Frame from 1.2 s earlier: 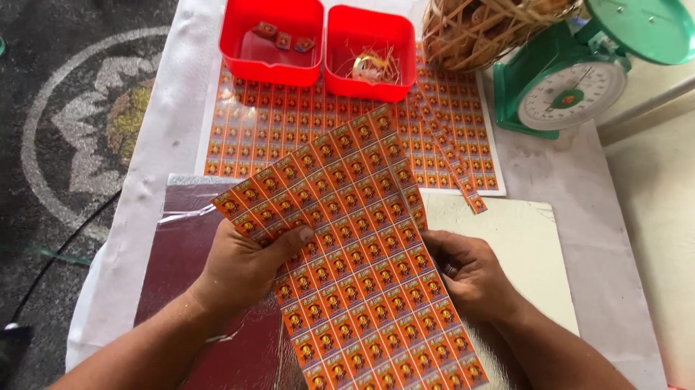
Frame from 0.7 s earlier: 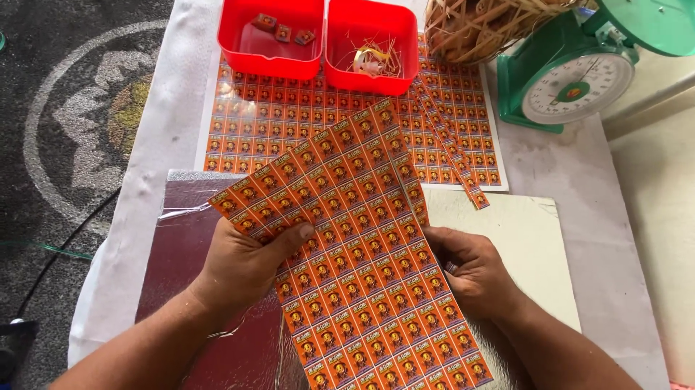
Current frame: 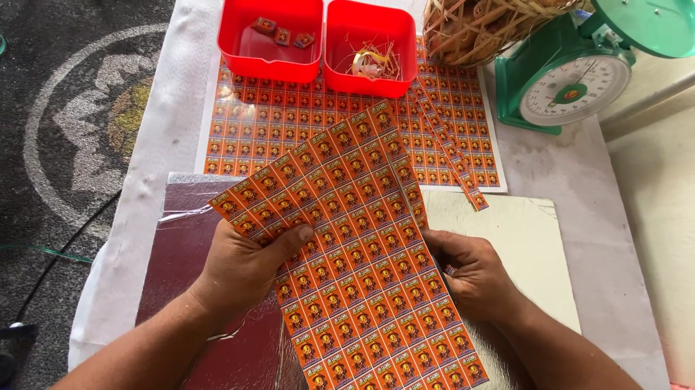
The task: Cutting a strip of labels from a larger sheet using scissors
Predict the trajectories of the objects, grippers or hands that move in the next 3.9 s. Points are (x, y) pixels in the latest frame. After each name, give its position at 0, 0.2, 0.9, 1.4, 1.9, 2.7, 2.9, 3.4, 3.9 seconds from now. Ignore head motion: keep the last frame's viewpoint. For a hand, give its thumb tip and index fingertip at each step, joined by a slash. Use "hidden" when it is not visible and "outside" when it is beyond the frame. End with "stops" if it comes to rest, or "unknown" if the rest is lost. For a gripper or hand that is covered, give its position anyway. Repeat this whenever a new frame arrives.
left hand: (309, 231)/(308, 221) (310, 231)/(304, 231) (315, 235)/(317, 224) (315, 234)/(316, 223) (315, 235)/(313, 230) (314, 234)/(308, 233) (315, 234)/(312, 228) (315, 235)/(309, 235) (314, 234)/(306, 238)

